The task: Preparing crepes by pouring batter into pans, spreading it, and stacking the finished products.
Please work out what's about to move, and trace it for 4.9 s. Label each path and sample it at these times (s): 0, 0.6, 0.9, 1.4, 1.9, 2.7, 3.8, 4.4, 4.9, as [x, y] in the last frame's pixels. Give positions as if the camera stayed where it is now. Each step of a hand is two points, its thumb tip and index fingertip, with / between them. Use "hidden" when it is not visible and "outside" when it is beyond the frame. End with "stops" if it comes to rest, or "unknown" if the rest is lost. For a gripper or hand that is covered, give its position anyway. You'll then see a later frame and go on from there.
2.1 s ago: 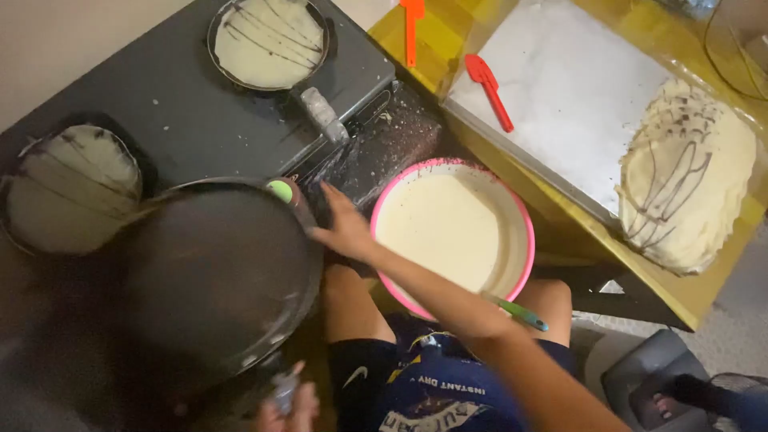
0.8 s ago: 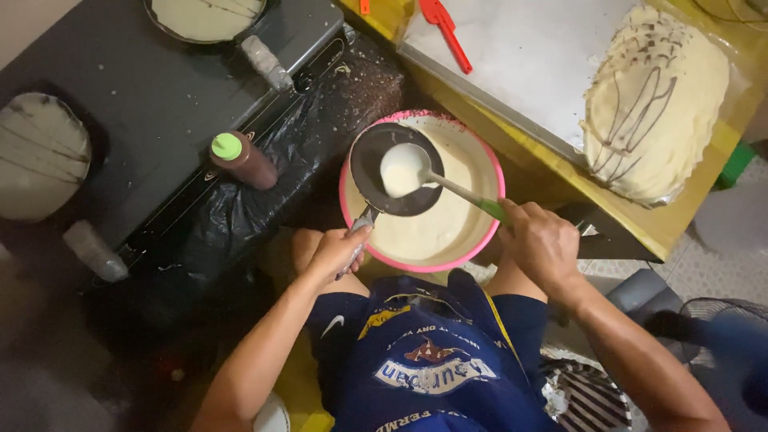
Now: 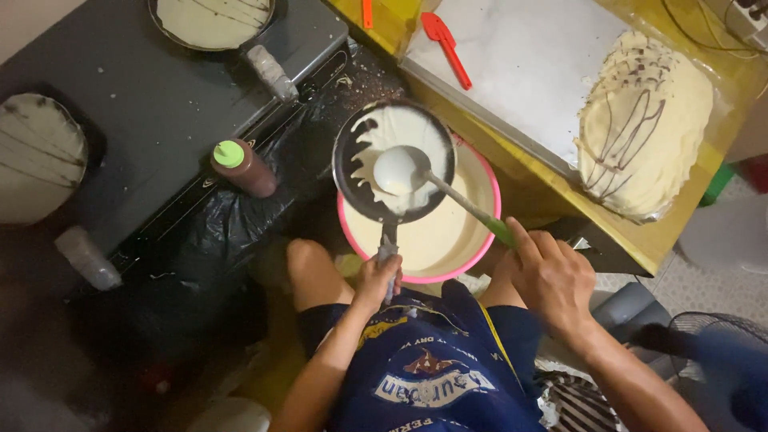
small black frying pan: [394, 162] [448, 199] [453, 191] [413, 192] [412, 207] [386, 177] [212, 2] stops
small black frying pan: [212, 14] [212, 14] [212, 14] [212, 14] [212, 14] outside [693, 131] [657, 102] [242, 125]
green-handled ladle: [444, 188] [472, 186] [489, 173] [494, 207] [462, 256] [465, 267] stops
left hand: [400, 259]/[397, 273] [415, 260]/[398, 276] [411, 269]/[399, 282] [376, 261]/[355, 268] [353, 259]/[350, 261] [377, 254]/[384, 278] [254, 138]/[313, 134] [392, 211]/[410, 222] [347, 256]/[341, 239]
right hand: [518, 250]/[511, 221] [514, 242]/[518, 218] [533, 244]/[538, 217] [533, 257]/[538, 238] [499, 271]/[493, 281] [261, 53]/[258, 77] [624, 242]/[651, 224] [641, 217]/[665, 190] [346, 237]/[316, 240]

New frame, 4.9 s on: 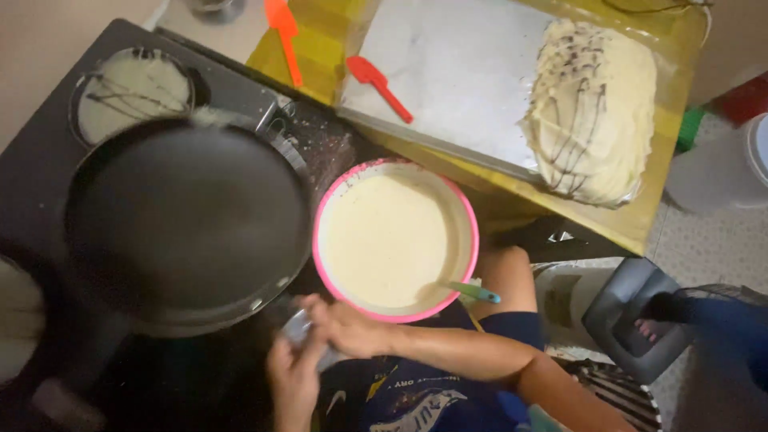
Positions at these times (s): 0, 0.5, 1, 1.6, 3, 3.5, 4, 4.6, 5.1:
small black frying pan: [186, 226] [165, 255] [148, 280] outside [302, 260] [138, 274] [308, 184] [656, 375] [677, 411]
chocolate squeeze bottle with green cap: [207, 261] [207, 261] [196, 262] [182, 263] [384, 185] [292, 211] [218, 233] stops
red spatula: [378, 86] [378, 86] [378, 86] [378, 86] [378, 86] [378, 86] [378, 72] [662, 408] outside
right hand: [315, 309]/[293, 310] [553, 169]/[551, 163] [554, 180]/[553, 184] [179, 289]/[190, 234] [383, 214]/[401, 174] [259, 238]/[245, 199] [398, 100]/[393, 70] outside/[658, 414] outside

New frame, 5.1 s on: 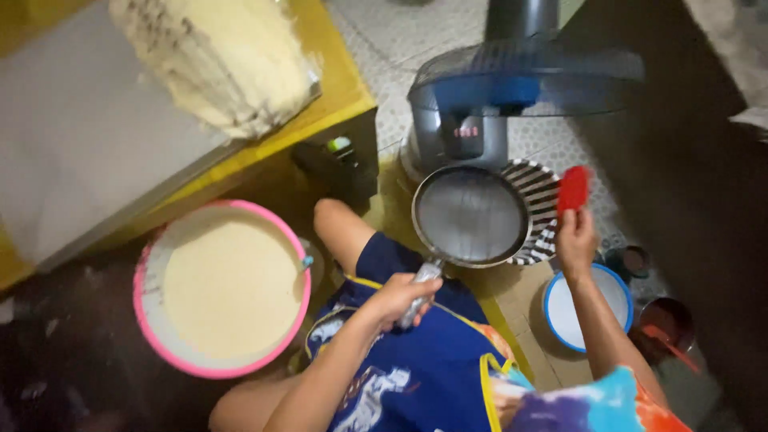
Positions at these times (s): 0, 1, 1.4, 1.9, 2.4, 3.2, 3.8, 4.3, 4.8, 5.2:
small black frying pan: [470, 216] [213, 383] [164, 379] [173, 381] [161, 362] [155, 348] [184, 335] [167, 327] [155, 330] [164, 354]
green-handled ladle: [305, 263] [305, 263] [305, 263] [271, 243] [240, 269] [166, 310] [220, 266] [224, 250] [232, 290] [219, 244]
red spatula: [572, 199] [36, 242] [41, 223] stops
left hand: [444, 290]/[434, 304] [312, 410]/[313, 413] [273, 406]/[282, 416] [254, 414]/outside [231, 389]/[244, 402] [262, 360]/[275, 364] [246, 358]/[264, 373] [262, 371]/[270, 383] [251, 369]/[266, 378] [248, 394]/[257, 406]
right hand: [563, 218]/[567, 215] [116, 239]/[69, 232] [250, 263]/[243, 255] [306, 229]/[302, 230] [291, 241]/[275, 225] [243, 275]/[206, 275] [285, 255]/[269, 237] [306, 237]/[286, 217] [311, 270]/[290, 251] [294, 235]/[277, 216]

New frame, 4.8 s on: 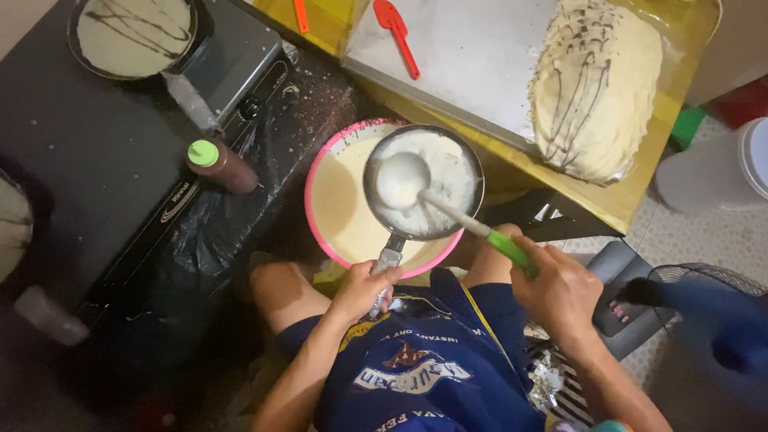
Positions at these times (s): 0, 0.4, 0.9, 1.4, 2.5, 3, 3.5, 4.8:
small black frying pan: [133, 30] [133, 30] [133, 30] [133, 30] outside [602, 107] [595, 109] [118, 276]
small black frying pan: [424, 182] [392, 196] [375, 192] [374, 184] [133, 31] [137, 48] stops
green-handled ladle: [451, 211] [461, 174] [441, 240] [451, 245] [457, 251] stops
chocolate squeeze bottle with green cap: [222, 166] [222, 166] [222, 166] [222, 166] [222, 166] [222, 166] [222, 166] [272, 153]
left hand: [403, 266]/[392, 279] [373, 274]/[357, 285] [327, 263]/[314, 267] [325, 249]/[324, 261] [210, 75]/[239, 95] [188, 88]/[224, 91] [350, 191]/[381, 205] [241, 349]/[244, 365]
right hand: [515, 265]/[519, 239] [509, 228]/[513, 205] [475, 252]/[475, 260] [457, 267]/[454, 251] [422, 88]/[408, 87] [578, 220]/[574, 221] [596, 207]/[618, 178] [257, 173]/[272, 146]

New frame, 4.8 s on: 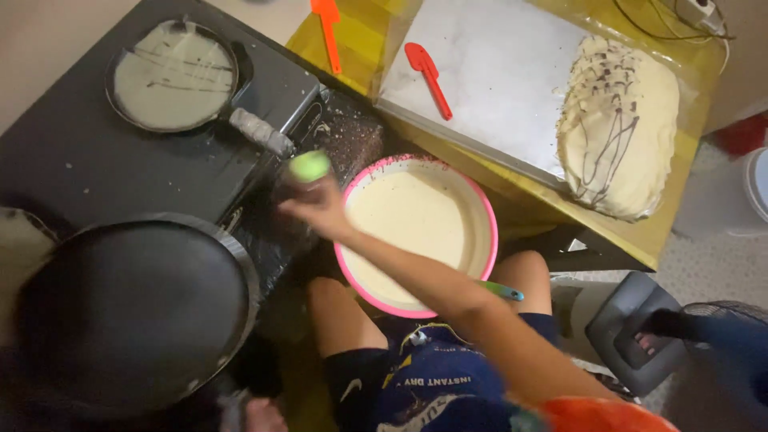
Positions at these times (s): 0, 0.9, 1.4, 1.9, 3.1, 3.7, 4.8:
small black frying pan: [138, 312] [473, 243] [279, 240] [212, 278] [403, 215] [387, 212] [456, 223]
green-handled ladle: [492, 288] [492, 288] [492, 288] hidden [473, 233] [462, 207] [517, 209]
chocolate squeeze bottle with green cap: [307, 186] [528, 250] [391, 191] hidden [250, 217] stops
left hand: [263, 386]/[266, 404] [449, 322]/[438, 336] [331, 345]/[336, 359] [309, 380]/[306, 381] [384, 278]/[379, 298] [388, 289]/[394, 310] [430, 310]/[421, 328]
right hand: [290, 206]/[303, 178] [529, 282]/[549, 250] [378, 217]/[391, 177] [333, 248]/[334, 212] [541, 263]/[530, 240] [532, 243]/[517, 219] [580, 267]/[575, 239]

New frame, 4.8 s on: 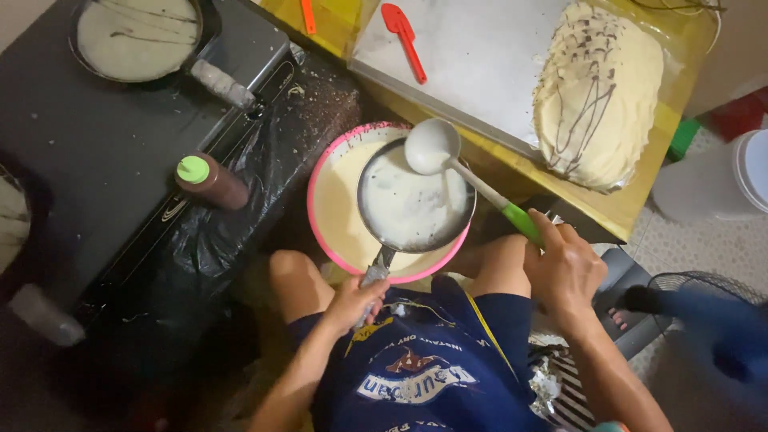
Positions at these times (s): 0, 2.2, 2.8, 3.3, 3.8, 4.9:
small black frying pan: [416, 194] [383, 198] outside outside stops
small black frying pan: [10, 226] [10, 226] [70, 81] [467, 147] [586, 128] [312, 94]
green-handled ladle: [473, 180] hidden [458, 259] stops
left hand: [391, 280]/[383, 298] [379, 284]/[385, 302] [70, 282]/[105, 292] [3, 297]/[31, 277] [98, 241]/[97, 233] [408, 235]/[407, 208]
right hand: [535, 240]/[532, 212] [124, 290]/[145, 289] [191, 210]/[169, 206] [522, 256]/[505, 246] [585, 217]/[611, 190] [431, 202]/[396, 226]

